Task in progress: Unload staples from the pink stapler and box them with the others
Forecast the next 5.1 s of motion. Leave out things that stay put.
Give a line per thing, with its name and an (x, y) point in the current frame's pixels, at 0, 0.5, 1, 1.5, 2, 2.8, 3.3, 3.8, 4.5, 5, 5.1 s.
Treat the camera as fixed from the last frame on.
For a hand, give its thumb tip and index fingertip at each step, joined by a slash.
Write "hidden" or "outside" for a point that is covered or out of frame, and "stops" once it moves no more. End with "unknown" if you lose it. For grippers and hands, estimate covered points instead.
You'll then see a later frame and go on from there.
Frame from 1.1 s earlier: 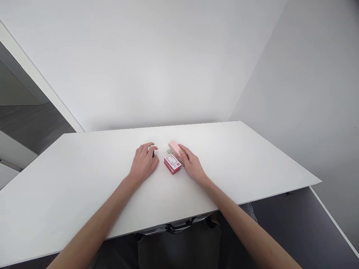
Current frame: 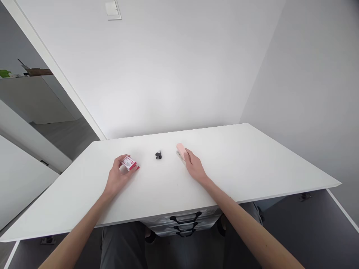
pink stapler: (182, 152) (181, 152) (179, 153) (178, 153) (180, 152) (178, 159) stops
red and white staple box: (128, 162) (113, 170) (104, 177) (113, 176) (108, 177) stops
red and white staple box: (132, 167) (116, 174) stops
red and white staple box: (135, 169) (126, 167) stops
left hand: (138, 166)/(128, 156) (121, 172)/(115, 164) (112, 179)/(106, 168) (123, 178)/(119, 162) (165, 161)/(168, 158) (154, 162)/(156, 158) (175, 162)/(176, 164) (177, 164)/(177, 165) stops
right hand: (186, 152)/(180, 152) (185, 153)/(180, 151) (184, 154)/(179, 154) (183, 154)/(179, 153) (182, 155)/(180, 151) (183, 164)/(181, 159) (176, 164)/(177, 159) (178, 158)/(180, 157) stops

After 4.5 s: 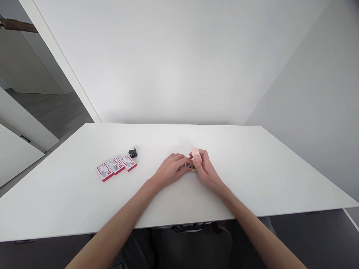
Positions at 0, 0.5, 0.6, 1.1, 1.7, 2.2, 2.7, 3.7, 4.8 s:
pink stapler: (193, 160) (194, 161) (194, 161) (193, 159) (195, 152) (188, 151) (154, 147) stops
red and white staple box: (128, 163) (128, 163) (128, 163) (128, 163) (128, 163) (128, 163) (128, 163) (128, 163) (151, 167)
strip of metal staples: hidden hidden (187, 164) (181, 154) (173, 149) (182, 155) (178, 175) (186, 155) (190, 155)
left hand: (191, 168)/(191, 168) (191, 168)/(188, 167) (191, 167)/(189, 166) (183, 151)/(178, 152) (174, 146)/(170, 148) (185, 153)/(180, 153) (177, 170)/(180, 170) (187, 159)/(182, 152) (157, 174)/(147, 158)
right hand: (195, 158)/(192, 154) (195, 159)/(193, 154) (196, 158)/(194, 154) (195, 157)/(194, 153) (198, 156)/(198, 145) (194, 157)/(190, 144) (164, 149)/(163, 136) (188, 154)/(186, 159) (193, 154)/(191, 161)

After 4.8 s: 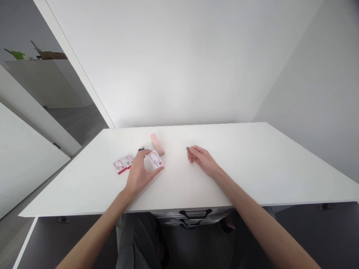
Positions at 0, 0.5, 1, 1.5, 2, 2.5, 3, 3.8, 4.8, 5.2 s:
red and white staple box: (155, 160) (181, 152) (182, 152) (179, 151) (178, 148) (178, 147) (178, 148) (179, 147) (183, 150) (174, 165)
left hand: (161, 166)/(152, 153) (190, 161)/(179, 147) (179, 146)/(182, 144) (176, 144)/(176, 147) (174, 144)/(173, 143) (174, 144)/(171, 141) (174, 145)/(172, 141) (174, 146)/(174, 142) (182, 151)/(184, 145) (172, 169)/(168, 162)
right hand: (190, 148)/(190, 155) (189, 150)/(186, 155) (190, 148)/(188, 154) (192, 146)/(191, 152) (193, 145)/(191, 149) (188, 149)/(189, 154) (187, 149)/(191, 153) (191, 146)/(189, 147) stops

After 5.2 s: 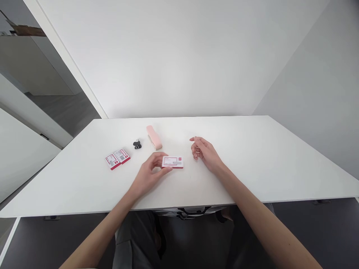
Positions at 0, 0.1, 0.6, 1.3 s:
red and white staple box: (173, 162) (152, 165) (90, 173) (103, 171)
left hand: (170, 165)/(166, 158) (149, 169)/(144, 162) (103, 174)/(83, 173) (172, 166)/(174, 157)
right hand: (195, 138)/(190, 142) (194, 139)/(190, 143) (191, 143)/(189, 147) (190, 143)/(188, 147)

